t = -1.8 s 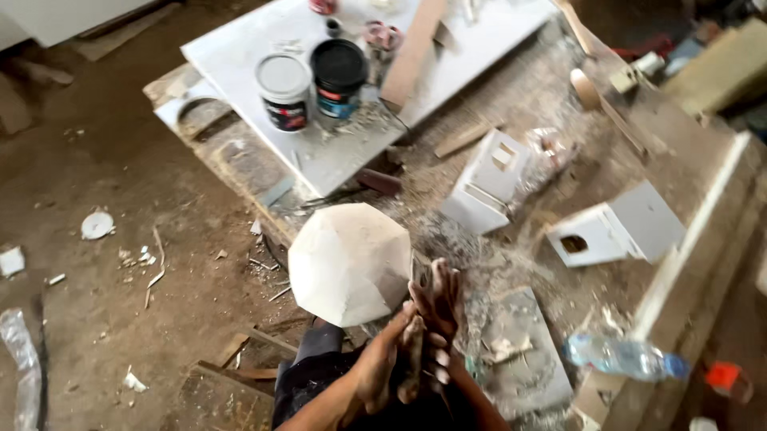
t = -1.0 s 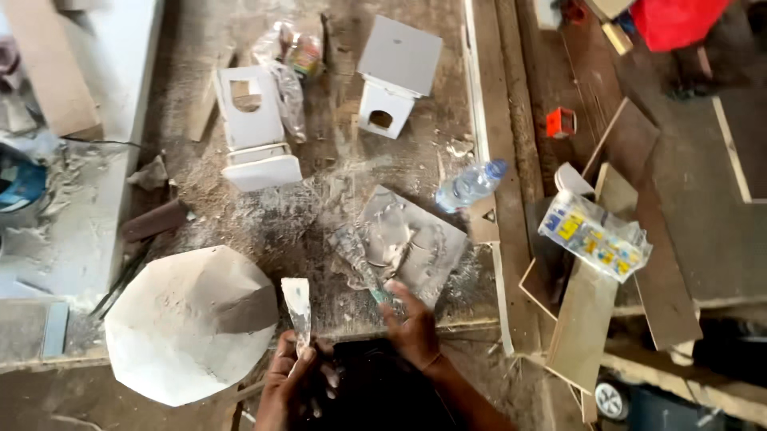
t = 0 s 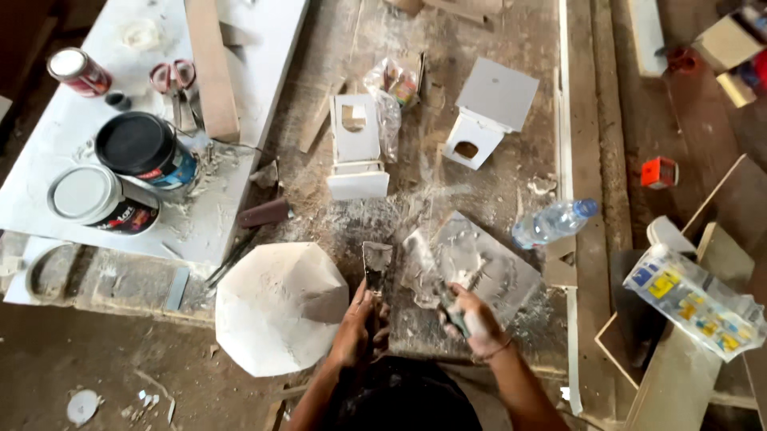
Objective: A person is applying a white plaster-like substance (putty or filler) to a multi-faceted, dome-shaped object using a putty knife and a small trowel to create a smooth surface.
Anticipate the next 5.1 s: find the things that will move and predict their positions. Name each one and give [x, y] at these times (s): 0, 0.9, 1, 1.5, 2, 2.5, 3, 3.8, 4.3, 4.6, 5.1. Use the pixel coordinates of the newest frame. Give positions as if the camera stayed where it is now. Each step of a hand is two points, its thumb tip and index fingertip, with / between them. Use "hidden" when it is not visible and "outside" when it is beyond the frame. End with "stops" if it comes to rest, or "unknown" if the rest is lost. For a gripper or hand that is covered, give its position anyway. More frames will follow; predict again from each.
wooden-handled putty knife: [374, 287] [389, 266] [388, 265] [379, 265] [388, 265] [362, 244] [366, 239] [363, 228] [347, 243] [366, 247] [388, 262]
green-handled putty knife: [439, 291] [422, 253] [426, 236] [436, 234] [426, 221] [386, 278] [420, 227] [403, 253] [419, 245] [392, 286] [418, 258]
left hand: [367, 294]/[362, 275] [389, 276]/[392, 256] [388, 279]/[389, 259] [380, 275]/[384, 263] [390, 299]/[385, 262] [375, 286]/[362, 246] [367, 274]/[352, 239] [374, 270]/[371, 229] [366, 266]/[334, 233] [384, 274]/[371, 243] [401, 290]/[403, 258]
right hand: [444, 296]/[438, 283] [419, 259]/[414, 245] [426, 252]/[422, 241] [441, 253]/[440, 226] [432, 255]/[430, 228] [402, 285]/[398, 256] [424, 265]/[423, 224] [411, 271]/[410, 235] [424, 284]/[426, 243] [407, 305]/[401, 269] [418, 280]/[414, 250]

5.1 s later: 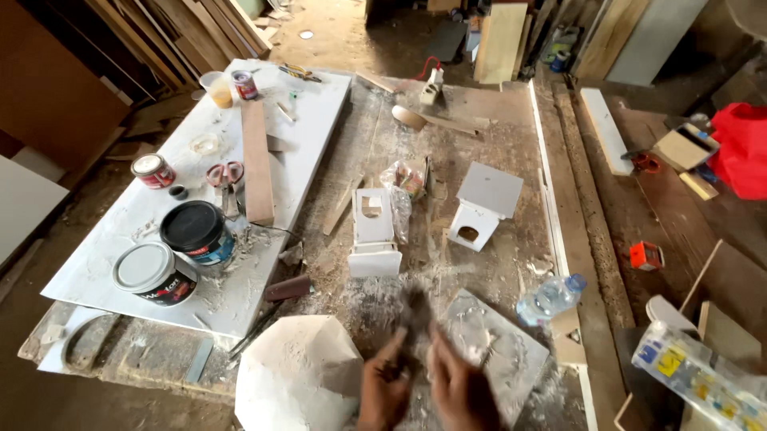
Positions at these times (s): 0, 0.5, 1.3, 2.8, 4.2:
wooden-handled putty knife: [405, 332] [383, 319] [401, 332] [387, 348] [410, 341]
green-handled putty knife: [431, 329] [424, 349] [441, 297] [418, 342] [445, 317]
left hand: [417, 359]/[418, 328] [394, 338]/[375, 305] [405, 353]/[402, 323] [396, 373]/[393, 345] [412, 355]/[415, 323]
right hand: [432, 347]/[428, 320] [431, 373]/[428, 338] [449, 333]/[446, 301] [423, 359]/[418, 327] [446, 340]/[444, 316]

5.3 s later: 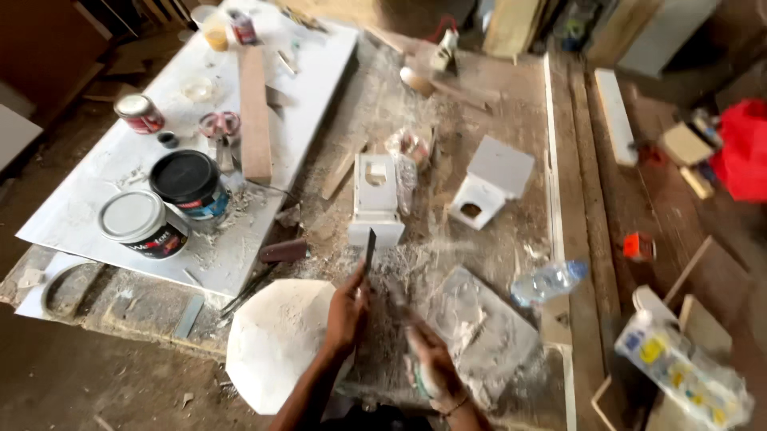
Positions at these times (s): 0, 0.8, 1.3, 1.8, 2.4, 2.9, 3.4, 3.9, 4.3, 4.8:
wooden-handled putty knife: [366, 266] [404, 319] [388, 293] [384, 290] [411, 331] [359, 285] [355, 271] [360, 294] [368, 292] [388, 319]
green-handled putty knife: [410, 332] [466, 330] [418, 325] [430, 311] [439, 275] [456, 314] [416, 351] [448, 292] [480, 316] [472, 314]
left hand: [373, 288]/[374, 252] [402, 356]/[406, 312] [391, 308]/[389, 274] [389, 317]/[375, 284] [393, 375]/[406, 329] [367, 312]/[356, 277] [367, 305]/[355, 267] [369, 308]/[368, 287] [371, 314]/[364, 296] [384, 338]/[387, 311]
right hand: [413, 328]/[404, 303] [474, 324]/[446, 298] [423, 324]/[416, 295] [426, 327]/[426, 290] [437, 289]/[430, 276] [455, 313]/[451, 321] [418, 334]/[398, 340] [431, 319]/[433, 281] [436, 316]/[445, 291] [482, 326]/[472, 320]

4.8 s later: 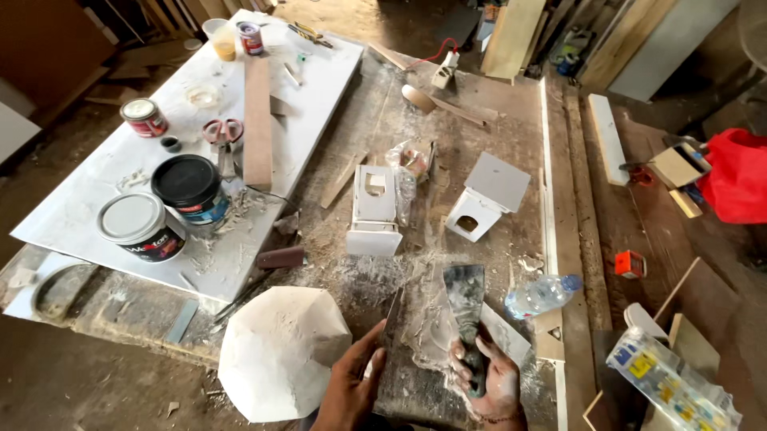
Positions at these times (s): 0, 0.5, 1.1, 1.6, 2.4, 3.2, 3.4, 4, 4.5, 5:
wooden-handled putty knife: [387, 329] [387, 340] [484, 374] [485, 371] [443, 397] [401, 380] [391, 367] [366, 336] [378, 336] [367, 308]
green-handled putty knife: [469, 326] [406, 352] [383, 376] stops
left hand: [383, 348]/[386, 321] [388, 362]/[388, 345] outside/[403, 413] outside/[356, 429] outside [232, 402]/[217, 409] [223, 392]/[233, 388] [260, 371]/[231, 371] [206, 422]/[223, 383] outside/[213, 380]
right hand: [479, 338]/[470, 332] [412, 347]/[404, 346] [476, 383]/[482, 354] [500, 392]/[471, 355] [448, 384]/[436, 388] [406, 360]/[392, 383] [396, 347]/[382, 370] [350, 327]/[360, 331] [374, 324]/[361, 328] [357, 303]/[348, 302]

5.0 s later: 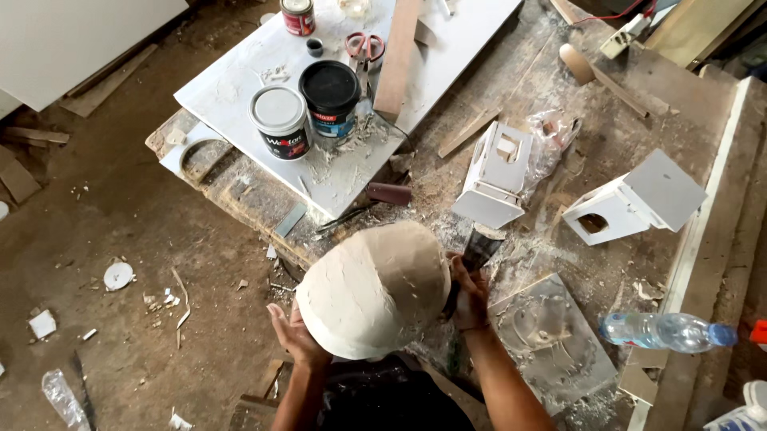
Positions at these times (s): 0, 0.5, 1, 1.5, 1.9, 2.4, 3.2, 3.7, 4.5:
white faceted dome: [373, 290] [357, 295] [375, 285] [383, 268] stops
wooden-handled putty knife: [467, 269] [455, 307] [438, 343] [458, 328] [432, 260] [452, 267] [415, 264] [423, 266] [410, 284]
left hand: [268, 313]/[311, 281] [253, 274]/[297, 255] [315, 223]/[338, 250] [321, 228]/[323, 253] [393, 318]/[323, 271] [395, 320]/[326, 273] [392, 321]/[325, 274] [392, 318]/[326, 270] [389, 327]/[330, 283]
right hand: [459, 261]/[449, 257] [440, 304]/[433, 297] [432, 321]/[443, 358] [459, 308]/[453, 335] [431, 266]/[424, 241] [455, 285]/[445, 258] [419, 284]/[409, 254] [418, 282]/[413, 259] [404, 305]/[412, 275]

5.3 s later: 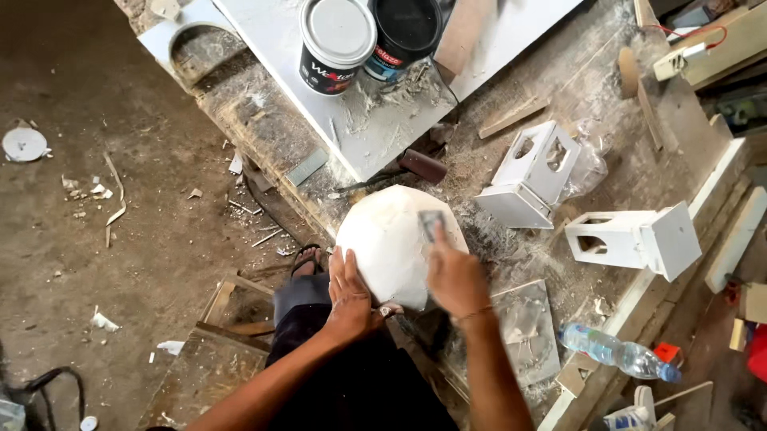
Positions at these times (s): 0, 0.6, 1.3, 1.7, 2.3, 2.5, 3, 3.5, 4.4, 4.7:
wooden-handled putty knife: [439, 242] [441, 313] [464, 306] [444, 209] [471, 239] [464, 246] [464, 268] [463, 263] [464, 281] [455, 273]
right hand: [430, 268]/[436, 237] [438, 317]/[439, 281] [462, 308]/[464, 278] [447, 221]/[430, 198] [470, 249]/[462, 217] [470, 265]/[456, 232] [464, 280]/[461, 251] [460, 279]/[453, 249] [462, 292]/[457, 263] [457, 292]/[450, 260]

